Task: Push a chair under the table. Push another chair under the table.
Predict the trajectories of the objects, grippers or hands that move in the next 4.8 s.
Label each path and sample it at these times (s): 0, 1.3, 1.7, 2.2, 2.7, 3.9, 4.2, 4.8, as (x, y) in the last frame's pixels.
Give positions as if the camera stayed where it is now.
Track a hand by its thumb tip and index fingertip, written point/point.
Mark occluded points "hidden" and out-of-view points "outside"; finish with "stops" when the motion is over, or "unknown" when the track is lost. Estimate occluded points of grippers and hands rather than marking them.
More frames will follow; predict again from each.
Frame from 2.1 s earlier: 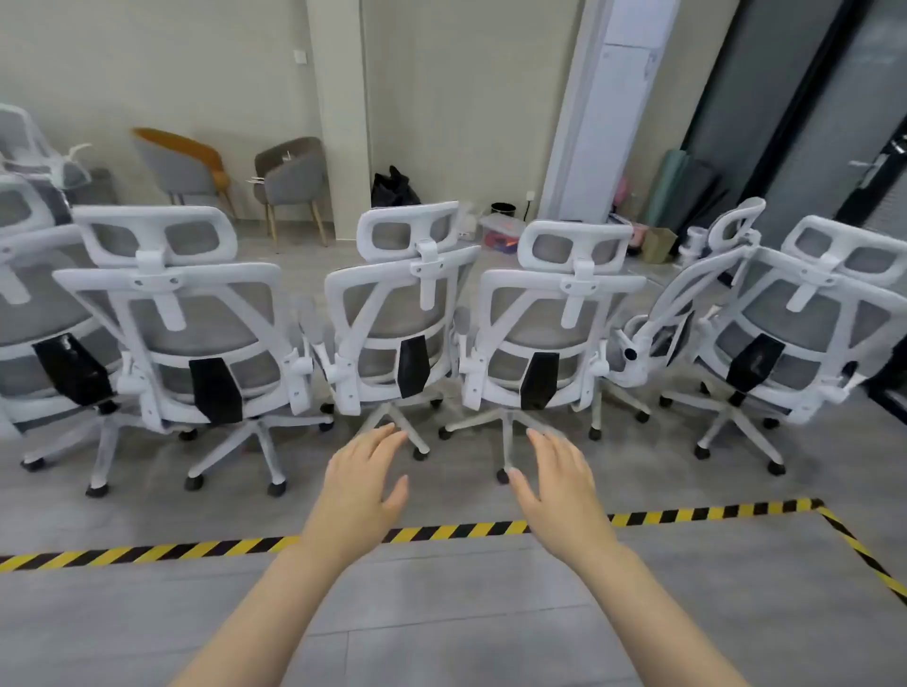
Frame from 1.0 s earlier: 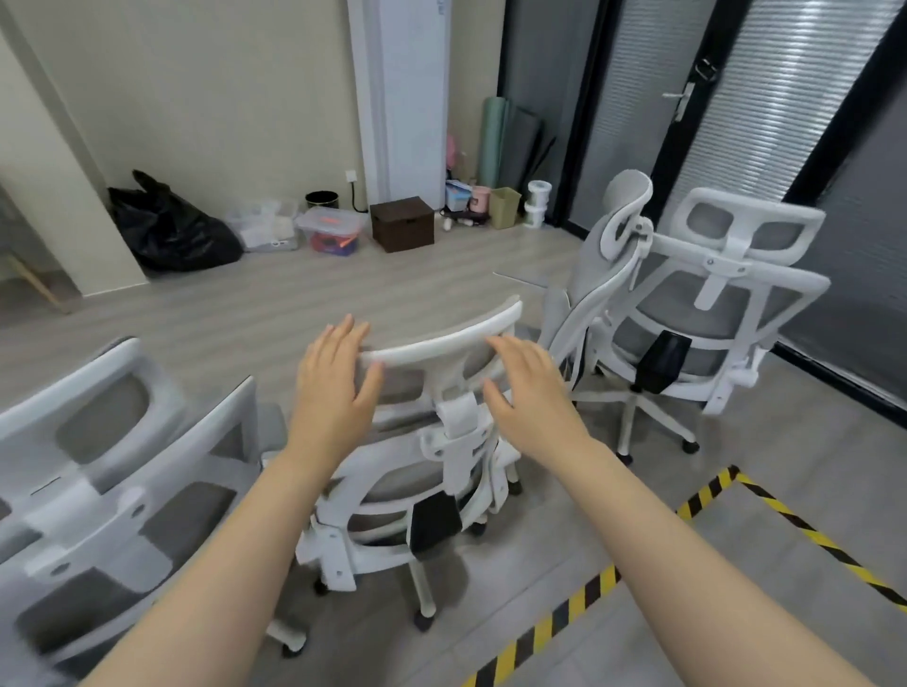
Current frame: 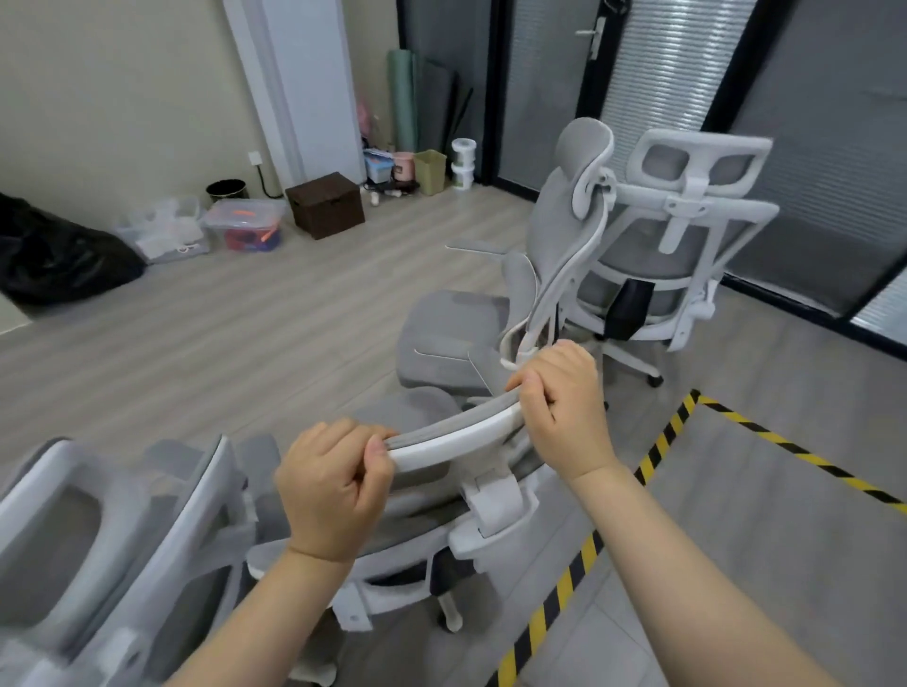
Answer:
white mesh office chair: (418, 531) outside outside outside outside outside stops
left hand: (365, 430)/(384, 447) outside outside outside unknown
right hand: (537, 367)/(520, 397) outside outside unknown

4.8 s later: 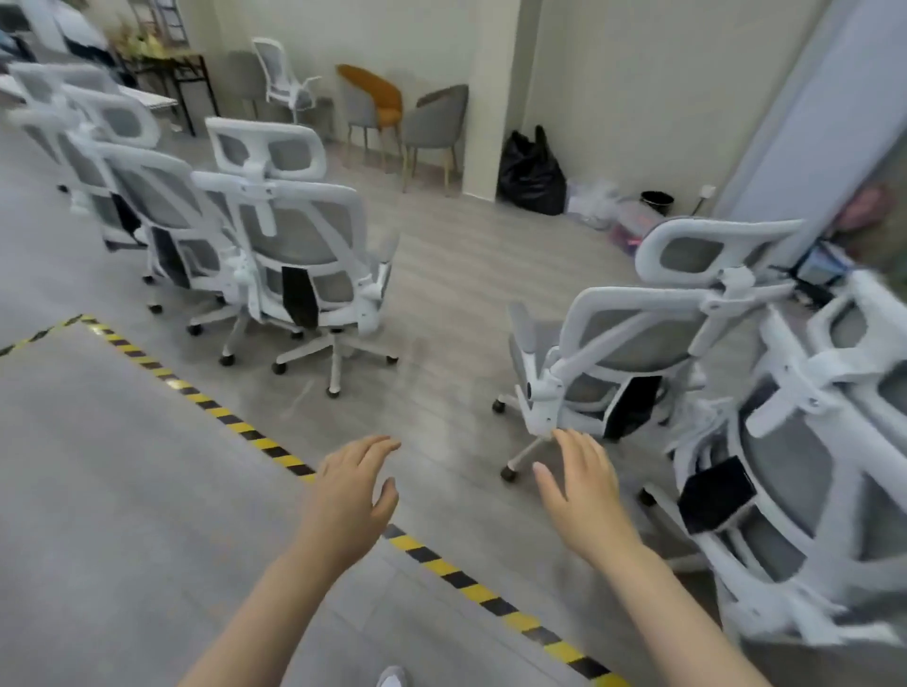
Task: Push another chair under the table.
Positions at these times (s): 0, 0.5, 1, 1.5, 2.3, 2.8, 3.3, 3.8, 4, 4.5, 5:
white mesh office chair: (801, 475) (801, 475) (801, 475) (786, 465) (768, 469) (726, 506) (642, 586) outside outside outside outside
left hand: (392, 477)/(396, 449) (537, 330)/(546, 321) (773, 297)/(796, 279) (901, 278)/(902, 297) (872, 292)/(864, 316) (832, 319)/(819, 347) (755, 392)/(737, 427) (656, 520)/(626, 558) (587, 595)/(551, 629) outside outside
right hand: (539, 461)/(554, 430) (681, 388)/(708, 379) outside outside outside (899, 422)/(862, 433) (755, 567)/(720, 557) outside/(473, 682) outside outside outside

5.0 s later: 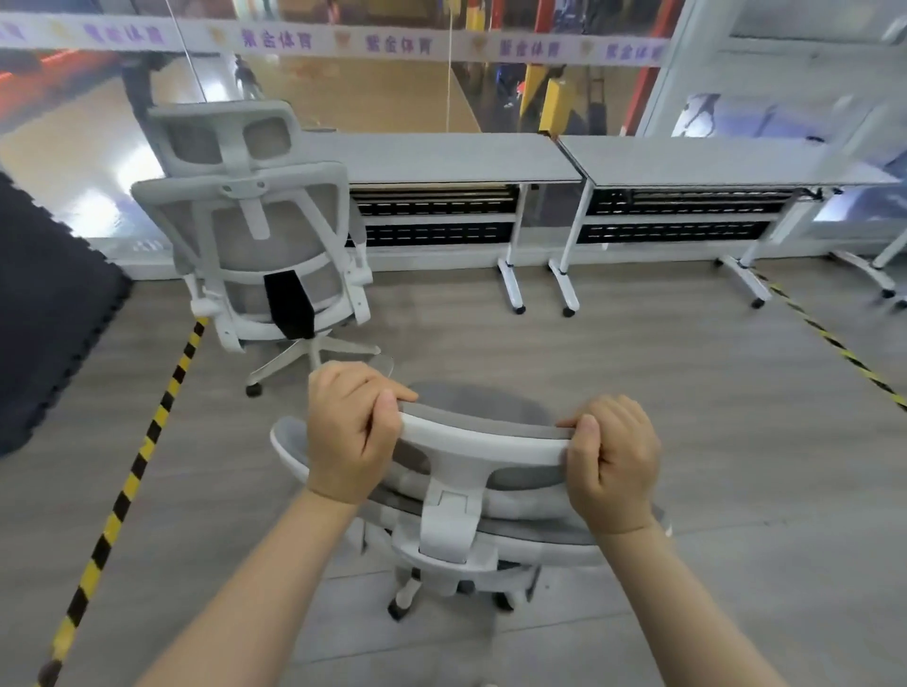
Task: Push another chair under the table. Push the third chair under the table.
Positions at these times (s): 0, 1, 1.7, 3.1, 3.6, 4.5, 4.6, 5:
white mesh office chair: (461, 510) (534, 274) (527, 211) hidden hidden hidden hidden hidden
left hand: (375, 380)/(406, 401) (503, 165)/(514, 185) (523, 132)/(514, 134) outside unknown
right hand: (596, 407)/(574, 436) (615, 188)/(602, 210) (589, 136)/(581, 151) outside unknown

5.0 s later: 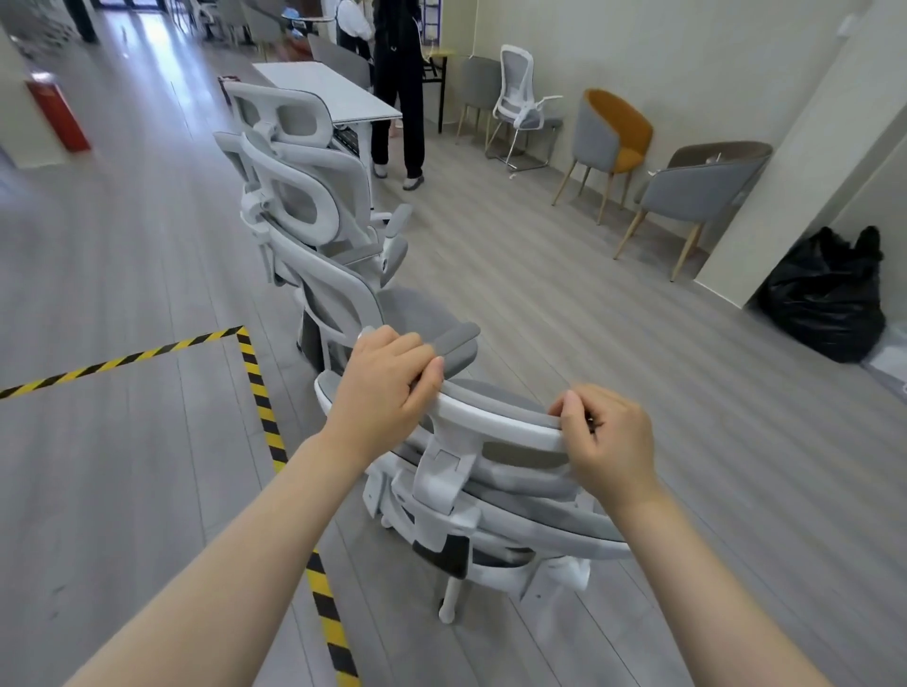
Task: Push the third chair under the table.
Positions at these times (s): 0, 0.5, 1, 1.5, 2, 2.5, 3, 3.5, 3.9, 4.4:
white mesh office chair: (475, 496) (392, 629) outside outside outside outside outside outside outside outside
left hand: (429, 350)/(419, 383) (273, 509)/(279, 544) outside outside outside outside outside outside outside outside
right hand: (577, 396)/(561, 428) (498, 563)/(477, 593) outside outside outside outside outside outside outside outside

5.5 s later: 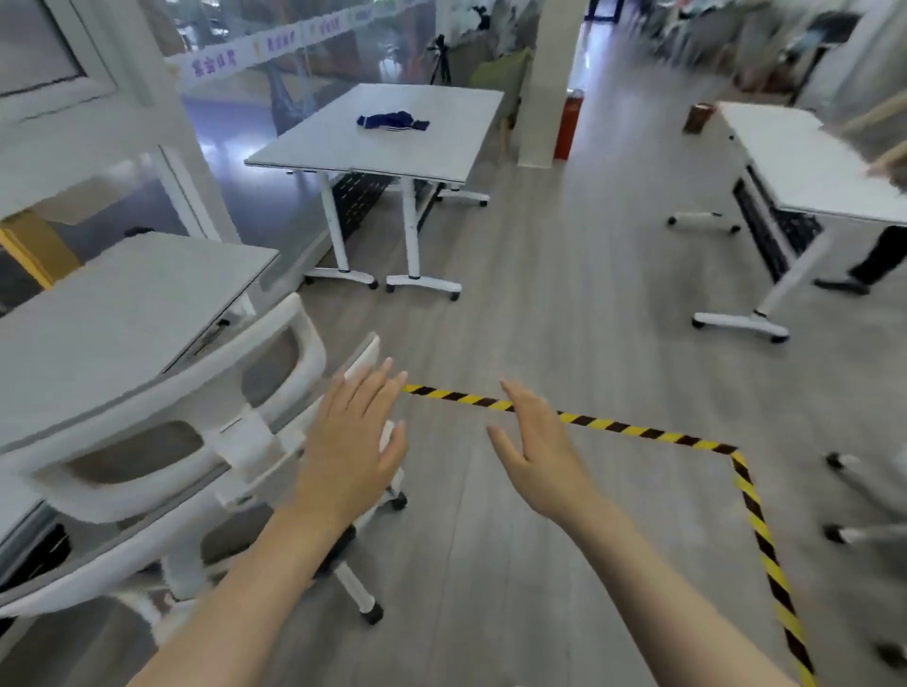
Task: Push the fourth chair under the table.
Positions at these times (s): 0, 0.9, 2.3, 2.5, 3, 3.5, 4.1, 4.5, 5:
left hand: (399, 419)/(402, 378) outside outside outside outside unknown
right hand: (493, 421)/(502, 375) outside unknown

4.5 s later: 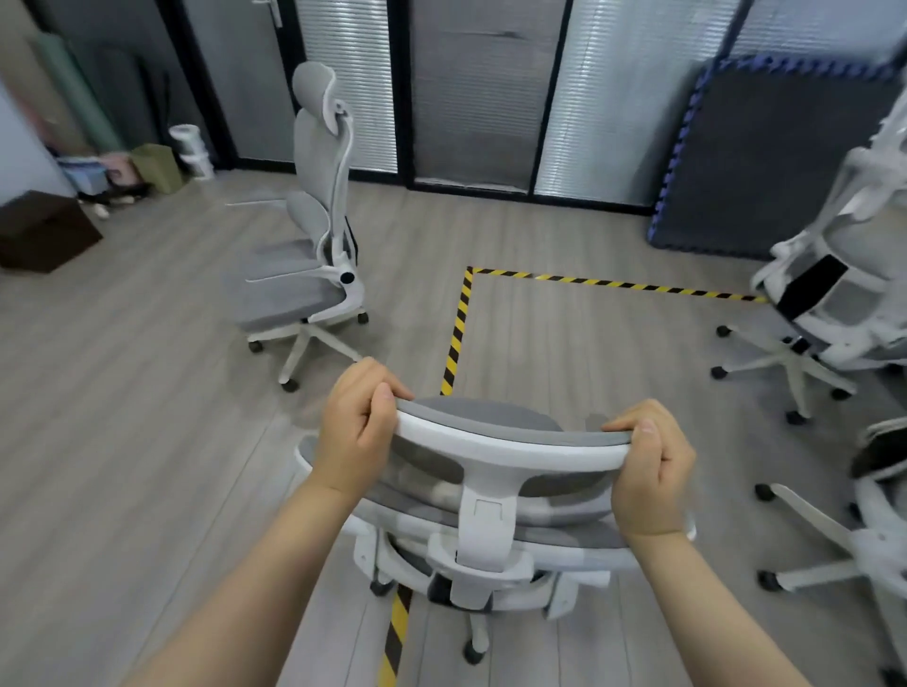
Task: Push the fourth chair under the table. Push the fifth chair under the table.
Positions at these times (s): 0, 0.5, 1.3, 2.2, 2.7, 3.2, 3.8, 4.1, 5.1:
white mesh office chair: (482, 531) (560, 342) (653, 202) (691, 146) (680, 143) (662, 185) hidden hidden hidden
left hand: (380, 380)/(399, 403) (508, 241)/(518, 267) (637, 146)/(643, 163) (699, 110)/(697, 127) (722, 142)/(742, 138) (689, 261)/(711, 281) (500, 492)/(506, 534) outside unknown
right hand: (644, 418)/(609, 440) (698, 301)/(668, 317) (759, 193)/(736, 204) (791, 151)/(777, 160) (753, 179)/(781, 185) (653, 329)/(682, 358) (290, 510)/(251, 569) (65, 662)/outside unknown

